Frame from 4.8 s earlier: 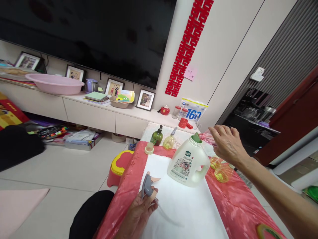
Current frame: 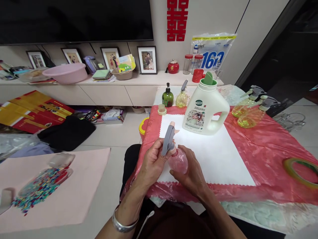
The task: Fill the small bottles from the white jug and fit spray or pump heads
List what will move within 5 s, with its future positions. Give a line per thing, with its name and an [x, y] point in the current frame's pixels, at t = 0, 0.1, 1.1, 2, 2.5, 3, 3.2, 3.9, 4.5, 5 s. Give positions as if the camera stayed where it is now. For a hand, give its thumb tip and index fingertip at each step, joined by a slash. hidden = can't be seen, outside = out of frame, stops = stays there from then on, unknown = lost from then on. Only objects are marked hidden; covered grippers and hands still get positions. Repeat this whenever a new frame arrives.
pink translucent bottle: [178, 161] [179, 161] [183, 164] [182, 165] stops
grey and pink spray head: [169, 139] [170, 139] [179, 147] [183, 150] [184, 151] [183, 154] [185, 156] [175, 151] [179, 152] [180, 156]
left hand: [175, 150]/[174, 143] [176, 150]/[175, 143] [185, 158]/[183, 150] [178, 157]/[179, 150] [187, 158]/[181, 151] [181, 155]/[183, 149] [186, 160]/[185, 150] [175, 152]/[182, 149] [183, 155]/[186, 151] [183, 157]/[186, 154]
right hand: [175, 170]/[179, 147] [175, 170]/[179, 147] [176, 169]/[181, 150] [177, 170]/[179, 151] [177, 169]/[180, 151] [177, 169]/[180, 149] [178, 169]/[182, 149] [178, 171]/[183, 149] [178, 171]/[183, 150] [192, 167]/[196, 142]

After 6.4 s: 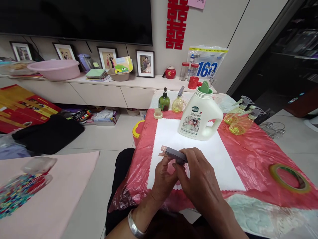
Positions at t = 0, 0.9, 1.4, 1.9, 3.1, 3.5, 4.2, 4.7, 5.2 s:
pink translucent bottle: [172, 169] [173, 168] [173, 169] [177, 169] [174, 169] [174, 166] [175, 166] [173, 169] [177, 173]
grey and pink spray head: [174, 155] [180, 152] [181, 153] [183, 155] [185, 158] [199, 160] [188, 155] [184, 155] [187, 153]
left hand: [181, 165]/[178, 158] [182, 163]/[179, 156] [181, 165]/[179, 158] [181, 163]/[179, 159] [184, 163]/[177, 153] [180, 162]/[175, 151] [185, 163]/[174, 148] [177, 168]/[176, 152] [179, 159]/[180, 153]
right hand: [180, 162]/[180, 157] [179, 162]/[181, 146] [177, 164]/[176, 155] [174, 163]/[177, 158] [178, 166]/[177, 158] [177, 164]/[175, 161] [181, 164]/[178, 152] [178, 161]/[175, 158] [181, 159]/[178, 161]

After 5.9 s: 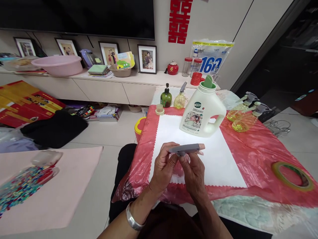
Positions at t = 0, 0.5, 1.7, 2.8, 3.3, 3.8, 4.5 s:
grey and pink spray head: [186, 149] [186, 153] [183, 155] [182, 151] [183, 153] [181, 149] [182, 149]
left hand: [176, 153]/[179, 147] [188, 158]/[181, 150] [179, 155]/[181, 151] [178, 156]/[183, 155] [180, 155]/[186, 154] [187, 163]/[181, 148] [185, 156]/[182, 151]
right hand: [182, 155]/[179, 154] [180, 157]/[179, 153] [183, 160]/[183, 153] [178, 160]/[183, 154] [180, 160]/[180, 154] [180, 158]/[182, 154] [187, 158]/[181, 145]

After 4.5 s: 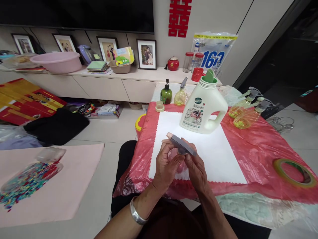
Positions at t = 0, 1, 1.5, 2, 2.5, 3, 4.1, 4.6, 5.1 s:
pink translucent bottle: [177, 163] [176, 160] [175, 159] [178, 164] [179, 166] [178, 161] [168, 103] [172, 103] [171, 104]
grey and pink spray head: [181, 145] [181, 145] [181, 144] [182, 144] [183, 145] [190, 144] [172, 82] [178, 87] [177, 88]
left hand: [185, 153]/[182, 147] [181, 153]/[180, 148] [184, 155]/[179, 147] [180, 152]/[179, 146] [177, 152]/[181, 147] [184, 170]/[179, 147] [161, 158]/[166, 148] [163, 158]/[168, 151] [163, 157]/[168, 152]
right hand: [186, 154]/[181, 142] [178, 156]/[182, 150] [185, 156]/[180, 142] [183, 154]/[179, 146] [181, 155]/[181, 147] [187, 154]/[183, 147] [166, 90]/[170, 92] [172, 92]/[176, 91] [172, 94]/[177, 94]

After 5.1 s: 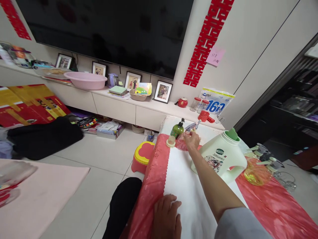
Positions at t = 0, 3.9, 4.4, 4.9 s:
pink translucent bottle: [183, 141] [189, 144] stops
grey and pink spray head: [190, 127] [198, 128] stops
yellow translucent bottle: [255, 175] hidden [257, 206] [251, 146]
grey and pale green spray head: [275, 165] hidden [167, 177] [165, 179]

